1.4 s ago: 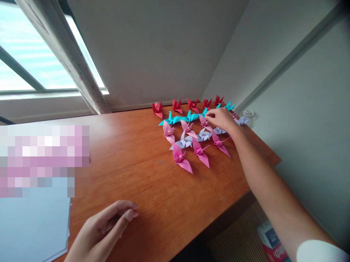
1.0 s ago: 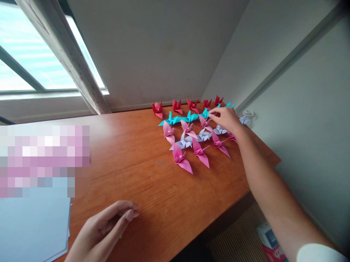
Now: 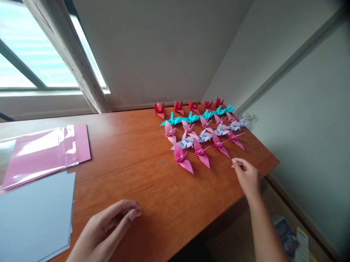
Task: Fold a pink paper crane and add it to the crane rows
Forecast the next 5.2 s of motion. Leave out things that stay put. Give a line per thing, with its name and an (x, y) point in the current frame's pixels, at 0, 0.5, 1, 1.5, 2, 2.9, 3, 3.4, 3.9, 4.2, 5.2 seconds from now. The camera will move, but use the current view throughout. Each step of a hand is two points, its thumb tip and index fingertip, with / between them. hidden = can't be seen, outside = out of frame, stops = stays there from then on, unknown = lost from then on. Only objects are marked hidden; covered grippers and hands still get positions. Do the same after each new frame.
left hand: (138, 217)/(141, 215) (140, 215)/(141, 213) (140, 216)/(141, 213) (141, 215)/(141, 212) (138, 214)/(141, 212) (125, 207)/(131, 206) (114, 200)/(119, 196) (81, 165)/(90, 162) (79, 166)/(88, 164) (77, 168)/(88, 166) (75, 162)/(81, 163)
right hand: (234, 161)/(232, 162) (241, 151)/(246, 148) (240, 148)/(242, 148) (240, 147)/(241, 148) (251, 149)/(251, 146) (130, 196)/(137, 208) (131, 194)/(138, 206) (132, 191)/(141, 203) stops

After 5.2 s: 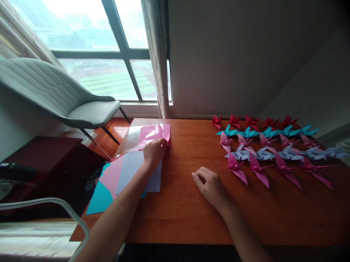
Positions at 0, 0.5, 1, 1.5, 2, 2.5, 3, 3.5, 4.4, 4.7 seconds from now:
pink square origami sheet: (155, 135) (156, 134) (156, 134) (181, 141) (188, 163) (196, 177) (195, 177) (194, 179) (196, 184) (195, 184)
left hand: (164, 143)/(165, 144) (163, 138)/(164, 139) (163, 138)/(162, 139) (185, 154)/(186, 156) (193, 180)/(191, 184) (194, 190)/(196, 192) (189, 188)/(194, 190) (189, 187)/(193, 191) (187, 191)/(193, 193) (188, 190)/(192, 193)
right hand: (194, 173)/(199, 184) (194, 175)/(199, 185) (194, 175)/(199, 185) (199, 172)/(196, 166) (197, 182)/(191, 176) (198, 196)/(194, 198) (204, 189)/(200, 188) (206, 179)/(201, 178) (195, 169)/(191, 165) (196, 170)/(193, 167)

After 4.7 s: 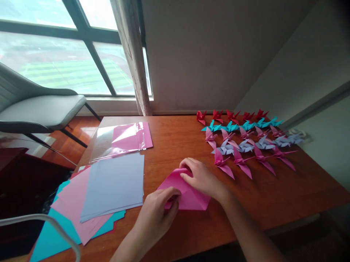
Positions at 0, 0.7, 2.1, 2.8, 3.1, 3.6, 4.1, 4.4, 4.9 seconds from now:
pink square origami sheet: (184, 190) (183, 198) (189, 219) (190, 224) (190, 223) (188, 222) (188, 222) (188, 222) (186, 213)
left hand: (177, 198)/(181, 201) (172, 191)/(175, 192) (179, 202)/(179, 207) (181, 202)/(182, 209) (181, 202)/(181, 210) (181, 202)/(181, 210) (181, 201)/(181, 210) (181, 201)/(181, 210) (178, 197)/(178, 204)
right hand: (184, 173)/(180, 170) (186, 183)/(181, 185) (188, 198)/(189, 204) (188, 199)/(189, 205) (188, 199)/(188, 206) (188, 198)/(187, 205) (188, 198)/(187, 205) (188, 199)/(187, 204) (187, 194)/(185, 198)

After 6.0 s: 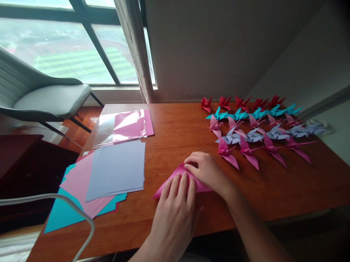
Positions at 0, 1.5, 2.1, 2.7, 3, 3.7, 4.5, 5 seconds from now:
left hand: (198, 203)/(193, 179) (196, 201)/(193, 180) (189, 198)/(191, 181) (185, 191)/(190, 182) (185, 191)/(190, 181) (185, 193)/(190, 180) (166, 196)/(183, 181) (161, 219)/(175, 195)
right hand: (186, 165)/(183, 168) (191, 166)/(188, 170) (197, 194)/(189, 185) (195, 212)/(189, 193) (194, 217)/(190, 193) (216, 209)/(205, 189) (202, 210)/(191, 191) (199, 214)/(188, 195)

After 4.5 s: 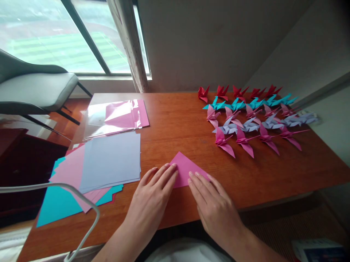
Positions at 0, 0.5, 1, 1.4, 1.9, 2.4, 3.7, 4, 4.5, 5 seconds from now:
pink square origami sheet: (182, 172) (181, 171) (180, 172) (180, 171) (181, 173) (181, 172) (188, 177) (196, 169) (182, 186) (176, 185)
left hand: (163, 186)/(180, 171) (158, 207)/(172, 184) (193, 221)/(188, 188) (196, 217)/(190, 188) (189, 220)/(185, 189) (174, 222)/(167, 191) (180, 226)/(182, 198) (175, 210)/(181, 187) (164, 211)/(177, 201) (150, 200)/(165, 196)
right hand: (199, 197)/(188, 180) (196, 201)/(184, 184) (203, 201)/(197, 182) (215, 196)/(210, 175) (197, 201)/(188, 182) (198, 201)/(188, 182) (202, 180)/(198, 167) (208, 183)/(200, 182) (184, 223)/(180, 199) (206, 176)/(190, 174)

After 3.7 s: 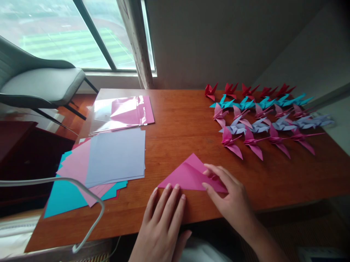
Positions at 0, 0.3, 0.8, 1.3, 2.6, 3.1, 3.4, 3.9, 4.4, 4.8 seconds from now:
pink square origami sheet: (192, 176) (201, 169) (187, 186) (180, 185) (181, 173) (181, 171) (181, 171) (182, 170) (179, 170) (178, 171)
left hand: (183, 225)/(187, 197) (179, 209)/(185, 186) (168, 210)/(181, 201) (154, 198)/(169, 195) (153, 190)/(155, 187) (167, 219)/(180, 208) (194, 208)/(199, 186) (203, 206)/(199, 177) (202, 204)/(197, 176) (200, 203)/(196, 177)
right hand: (207, 181)/(203, 167) (214, 184)/(205, 183) (189, 224)/(185, 199) (211, 176)/(195, 174) (211, 179)/(209, 182) (212, 180)/(207, 184) (211, 180)/(208, 184) (205, 165)/(199, 157) (188, 157)/(185, 151) (185, 156)/(182, 153)

